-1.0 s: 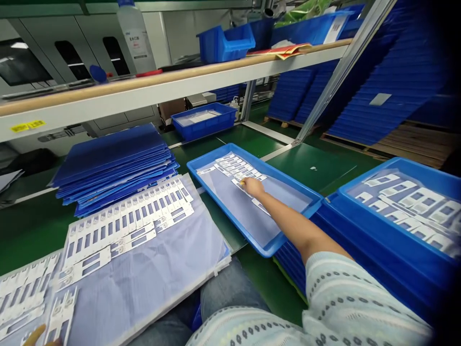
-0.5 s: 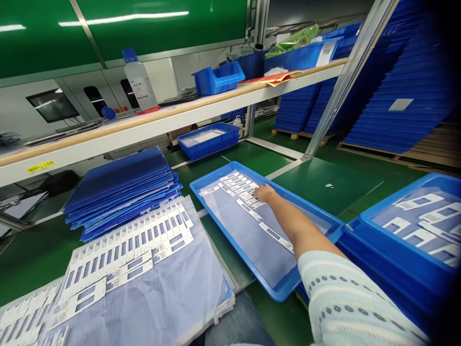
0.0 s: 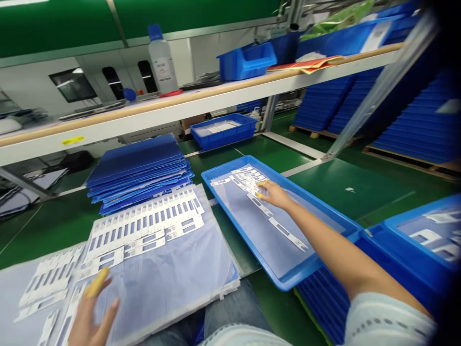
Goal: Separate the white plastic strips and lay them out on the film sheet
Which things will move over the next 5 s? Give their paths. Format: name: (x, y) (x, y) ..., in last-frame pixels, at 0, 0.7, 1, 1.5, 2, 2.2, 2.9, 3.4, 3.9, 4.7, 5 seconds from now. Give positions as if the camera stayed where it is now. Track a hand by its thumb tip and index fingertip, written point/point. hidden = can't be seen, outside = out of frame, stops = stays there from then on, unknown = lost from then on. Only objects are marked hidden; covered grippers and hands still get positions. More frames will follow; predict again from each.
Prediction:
pair of white plastic strips: hidden (137, 271) (135, 281) (121, 298) (113, 303) (108, 310) (99, 322) (104, 308) (103, 308) hidden hidden
white slotted plastic strip: hidden (137, 297) (114, 319) (89, 342) outside outside outside outside outside outside outside
right hand: (258, 195)/(255, 188) (151, 284)/(150, 268) (156, 292)/(151, 257) (150, 327)/(139, 280) (148, 342)/(132, 290) (148, 344)/(128, 297) outside (107, 344)/(103, 330) outside/(102, 330) outside outside

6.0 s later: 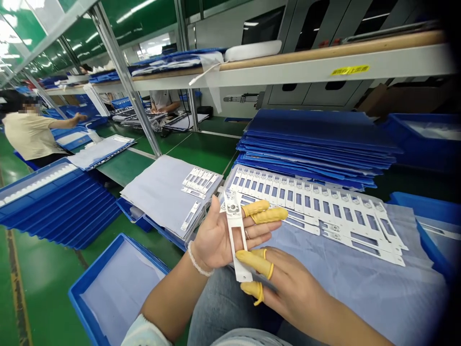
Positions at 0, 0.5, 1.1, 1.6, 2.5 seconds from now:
white slotted plastic strip: (238, 235) (234, 238) (236, 239) (247, 257) (249, 233)
left hand: (213, 194)/(267, 204) (216, 202)/(262, 208) (243, 225)/(250, 205) (222, 224)/(255, 208) (215, 234)/(214, 221)
right hand: (250, 280)/(240, 262) (245, 277)/(238, 264) (243, 275)/(238, 262) (256, 311)/(247, 289) (243, 254)/(244, 243)

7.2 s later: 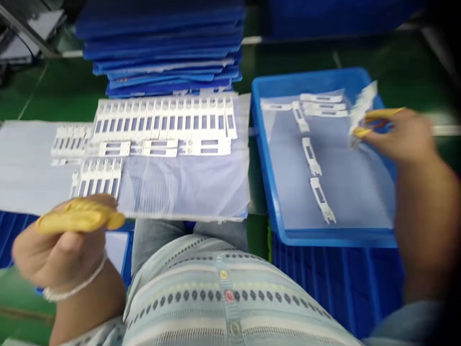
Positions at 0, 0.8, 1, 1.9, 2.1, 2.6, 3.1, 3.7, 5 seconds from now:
pair of white plastic strips: (364, 108) (131, 213) (120, 231) (100, 248) (98, 250) (85, 259) (95, 242) (128, 184) (71, 201)
white slotted plastic strip: (357, 127) (135, 231) (122, 243) (88, 250) (90, 250) (82, 258) (90, 250) (72, 237) (71, 242)
right hand: (345, 118)/(359, 119) (145, 238)/(148, 220) (144, 256)/(127, 240) (139, 274)/(135, 229) (131, 283)/(129, 233) (129, 295)/(89, 292) (132, 259)/(117, 252) (134, 205)/(134, 196) (90, 274)/(64, 257)

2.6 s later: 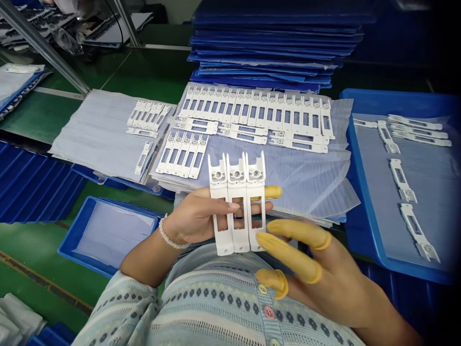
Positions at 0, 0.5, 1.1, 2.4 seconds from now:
pair of white plastic strips: (248, 204) (221, 197) (212, 158) (201, 151)
white slotted plastic strip: (220, 207) (202, 205) (164, 192) (187, 192)
left hand: (240, 206)/(264, 187) (216, 198)/(229, 182) (175, 184)/(177, 167) (173, 160)/(217, 159)
right hand: (268, 261)/(262, 238) (233, 229)/(219, 217) (210, 181)/(209, 173) (208, 228)/(194, 202)

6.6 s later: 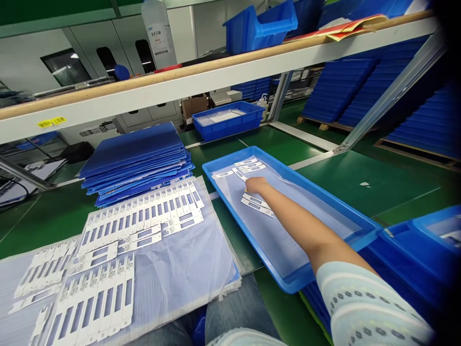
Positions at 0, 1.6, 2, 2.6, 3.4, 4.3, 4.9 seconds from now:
pair of white plastic strips: (256, 205) (253, 203) (251, 197) outside outside outside outside
white slotted plastic strip: (241, 177) (256, 198) (252, 191) outside outside outside outside
right hand: (245, 191)/(248, 187) (251, 204)/(254, 200) (251, 200)/(251, 193) outside outside outside outside

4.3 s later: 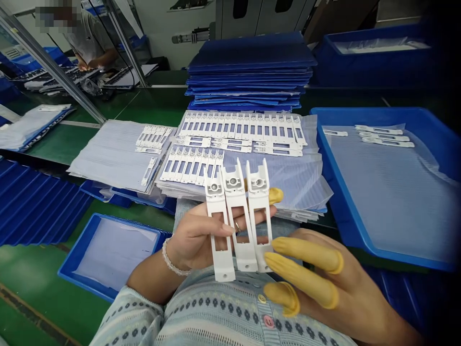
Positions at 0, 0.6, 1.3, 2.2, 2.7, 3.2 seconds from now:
pair of white plastic strips: (250, 217) (223, 202) (230, 172) (226, 164) stops
white slotted plastic strip: (220, 229) (204, 213) (188, 207) (189, 198) (204, 204) (245, 170)
left hand: (237, 230)/(263, 191) (215, 209)/(224, 185) (195, 199)/(199, 179) (172, 171)/(204, 164) (186, 171)/(228, 160) (229, 187)/(229, 168)
right hand: (276, 281)/(270, 263) (229, 230)/(220, 218) (228, 190)/(224, 178) (221, 217)/(213, 196) (218, 245)/(209, 226) (246, 192)/(242, 181)

